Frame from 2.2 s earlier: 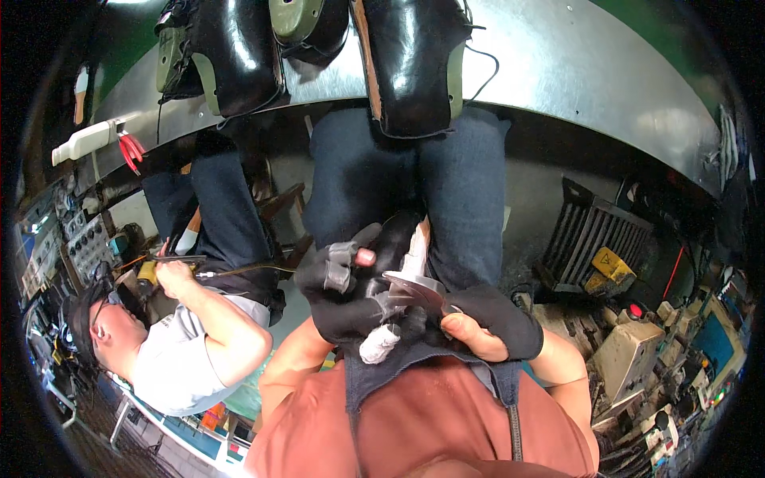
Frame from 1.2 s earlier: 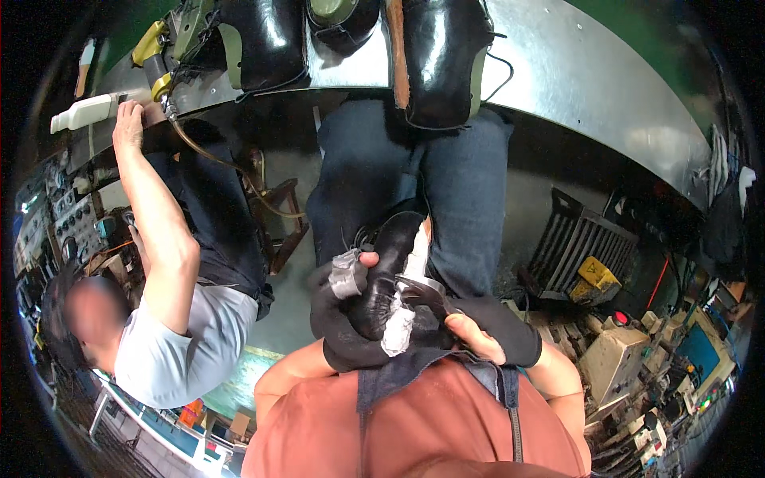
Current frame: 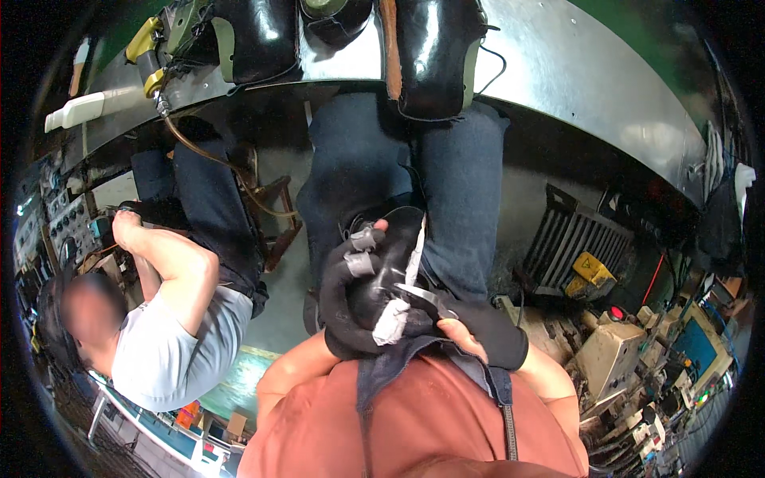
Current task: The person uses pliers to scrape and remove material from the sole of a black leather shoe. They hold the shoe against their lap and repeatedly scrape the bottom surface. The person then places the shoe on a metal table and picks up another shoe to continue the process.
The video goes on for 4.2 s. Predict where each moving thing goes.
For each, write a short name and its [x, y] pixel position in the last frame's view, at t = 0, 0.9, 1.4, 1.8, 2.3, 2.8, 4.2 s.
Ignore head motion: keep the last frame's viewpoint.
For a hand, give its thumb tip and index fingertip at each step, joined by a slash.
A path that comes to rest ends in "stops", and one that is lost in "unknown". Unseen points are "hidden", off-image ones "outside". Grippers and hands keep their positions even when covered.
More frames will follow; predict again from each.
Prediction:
black leather shoe with white and tan insole: [393, 261] [384, 258] [422, 219] [413, 224] [411, 229] [411, 224] [414, 221]
metal lasting pliers: [433, 302] [392, 310] [430, 290] [440, 294] [445, 284] [452, 271] [451, 270]
left hand: [409, 302]/[366, 258] [368, 320]/[329, 265] [410, 295]/[394, 257] [418, 309]/[400, 261] [418, 304]/[405, 273] [407, 294]/[414, 268] [409, 294]/[412, 271]
right hand: [441, 328]/[429, 319] [400, 328]/[416, 312] [436, 301]/[451, 284] [454, 308]/[468, 288] [460, 297]/[473, 278] [468, 276]/[475, 255] [469, 272]/[473, 249]

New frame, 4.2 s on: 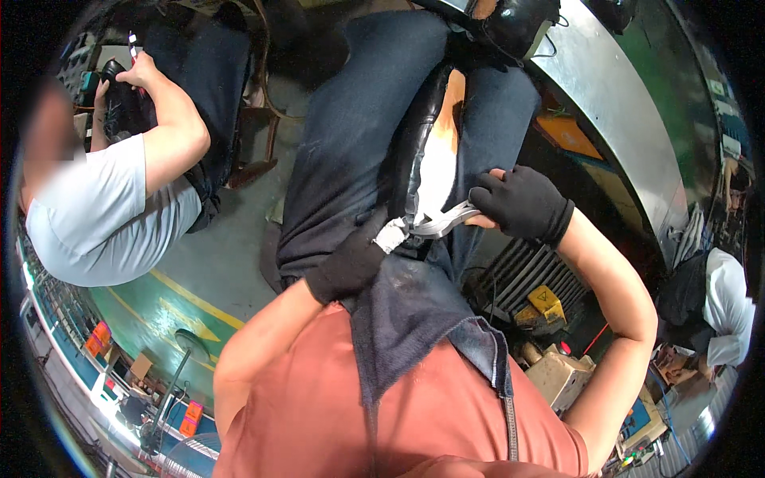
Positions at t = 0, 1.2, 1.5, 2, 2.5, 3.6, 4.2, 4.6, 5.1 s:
black leather shoe with white and tan insole: [430, 155] [426, 156] [425, 155] [421, 154] [424, 148] [382, 169] [408, 131] [431, 128] [422, 125]
metal lasting pliers: [454, 216] [456, 220] [459, 216] [468, 212] [477, 178] [465, 91] [470, 66] [482, 70] [473, 61]
left hand: [400, 230]/[406, 212] [386, 242]/[395, 217] [398, 230]/[389, 201] [412, 229]/[387, 202] [427, 221]/[400, 193] [406, 198]/[362, 118] [407, 146]/[386, 76] [439, 123]/[426, 73] [416, 132]/[409, 69]
right hand: [473, 223]/[483, 200] [474, 229]/[485, 205] [476, 228]/[484, 203] [487, 220]/[496, 229] [487, 201]/[496, 214] [415, 190]/[447, 137] [439, 142]/[453, 108] [459, 135]/[468, 113] [442, 135]/[456, 99]

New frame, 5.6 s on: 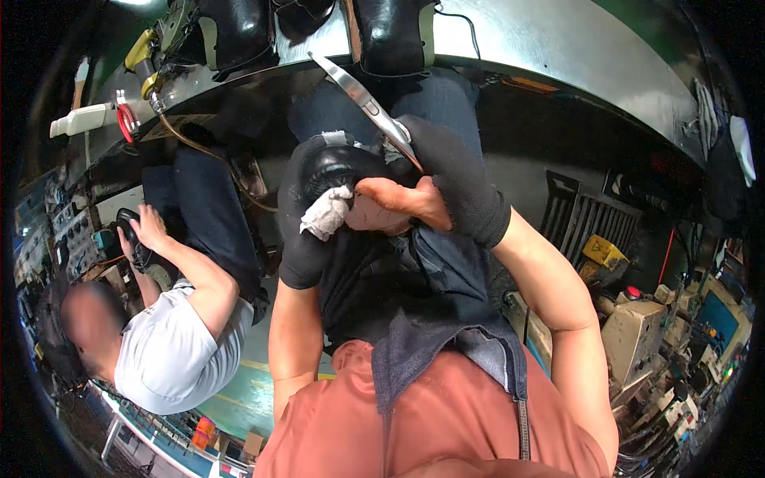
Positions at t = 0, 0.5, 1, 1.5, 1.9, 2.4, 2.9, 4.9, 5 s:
black leather shoe with white and tan insole: [355, 189] [370, 181] [366, 180] [347, 202] [335, 234] [378, 202] [416, 209] [422, 205] [421, 203]
metal lasting pliers: [373, 109] [395, 110] [381, 117] [383, 131] [398, 219] [441, 259] [434, 278] [459, 261] [456, 261]
left hand: [343, 185]/[331, 141] [368, 154]/[367, 128] [372, 154]/[366, 126] [358, 235]/[338, 155] [312, 274]/[272, 245] [363, 261]/[340, 234] [429, 276]/[383, 235] [422, 283]/[430, 256] [422, 282]/[430, 255]
right hand: [370, 191]/[378, 143] [390, 173]/[394, 138] [385, 170]/[396, 149] [382, 219]/[395, 155] [404, 272]/[419, 249] [464, 278]/[464, 284] [470, 279]/[495, 269] [492, 256]/[499, 236] [490, 256]/[498, 235]

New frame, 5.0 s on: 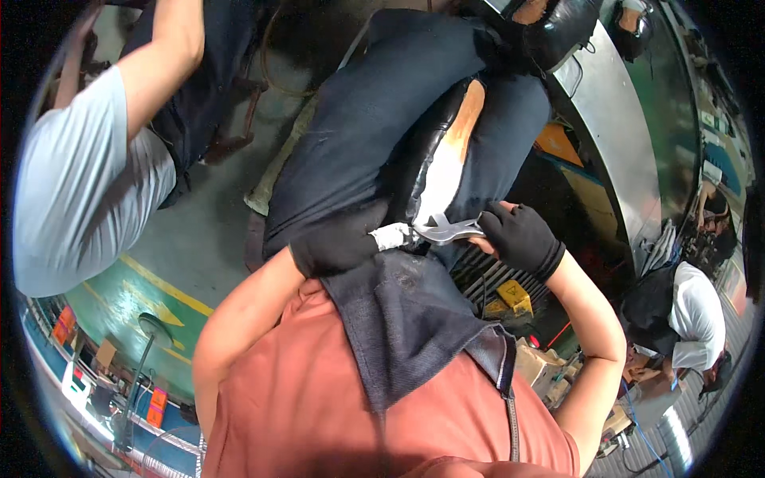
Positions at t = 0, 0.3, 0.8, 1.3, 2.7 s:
black leather shoe with white and tan insole: [441, 159] [436, 156] [435, 160] [437, 159] [422, 180]
metal lasting pliers: [460, 228] [459, 232] [459, 233] [459, 226] [648, 122]
left hand: [404, 235]/[415, 213] [396, 233]/[395, 201] [396, 238]/[387, 201] [403, 235]/[396, 200] [408, 229]/[392, 196]
right hand: [472, 243]/[487, 227] [472, 244]/[484, 231] [473, 249]/[489, 239] [470, 236]/[481, 217] [455, 189]/[471, 118]

